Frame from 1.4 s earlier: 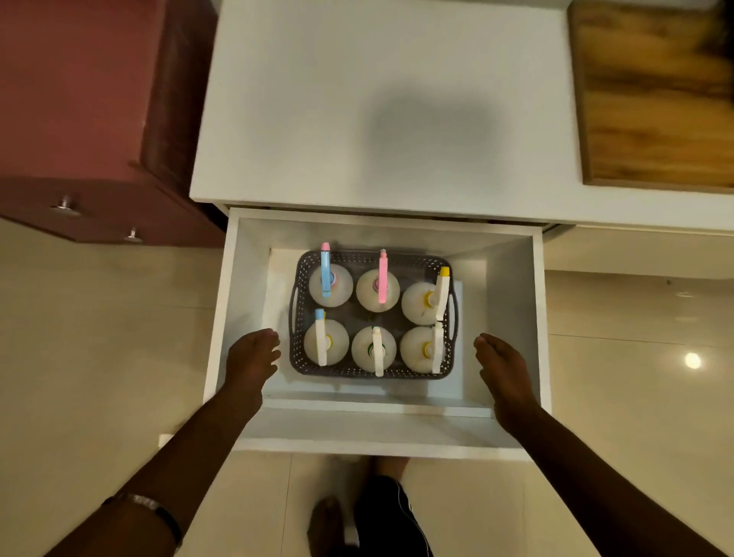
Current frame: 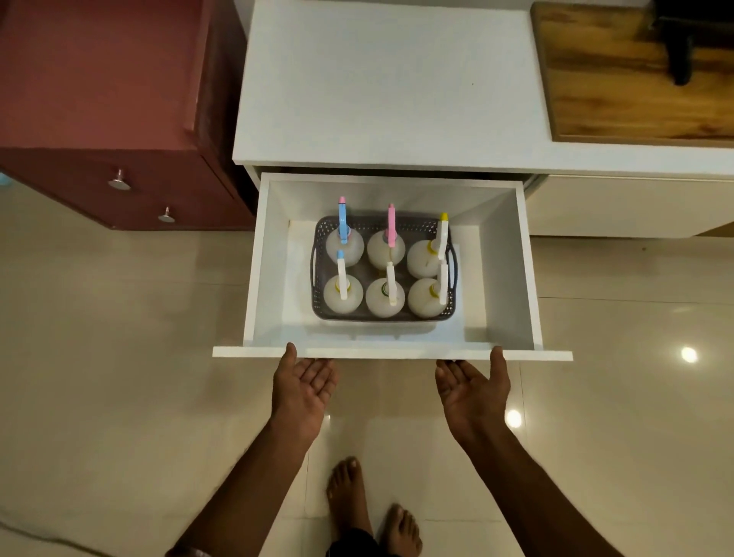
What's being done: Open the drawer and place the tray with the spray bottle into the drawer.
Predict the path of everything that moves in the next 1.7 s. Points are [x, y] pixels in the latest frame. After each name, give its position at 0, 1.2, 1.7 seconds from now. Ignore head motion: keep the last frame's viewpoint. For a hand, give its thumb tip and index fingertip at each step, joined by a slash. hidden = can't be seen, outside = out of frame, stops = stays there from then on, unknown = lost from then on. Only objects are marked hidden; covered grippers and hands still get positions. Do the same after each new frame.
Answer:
white drawer: [392, 281] [391, 204] [390, 181]
left hand: [297, 344]/[318, 356] [293, 198]/[322, 232] [297, 153]/[326, 189]
right hand: [493, 348]/[454, 359] [480, 202]/[448, 230] [478, 157]/[444, 188]

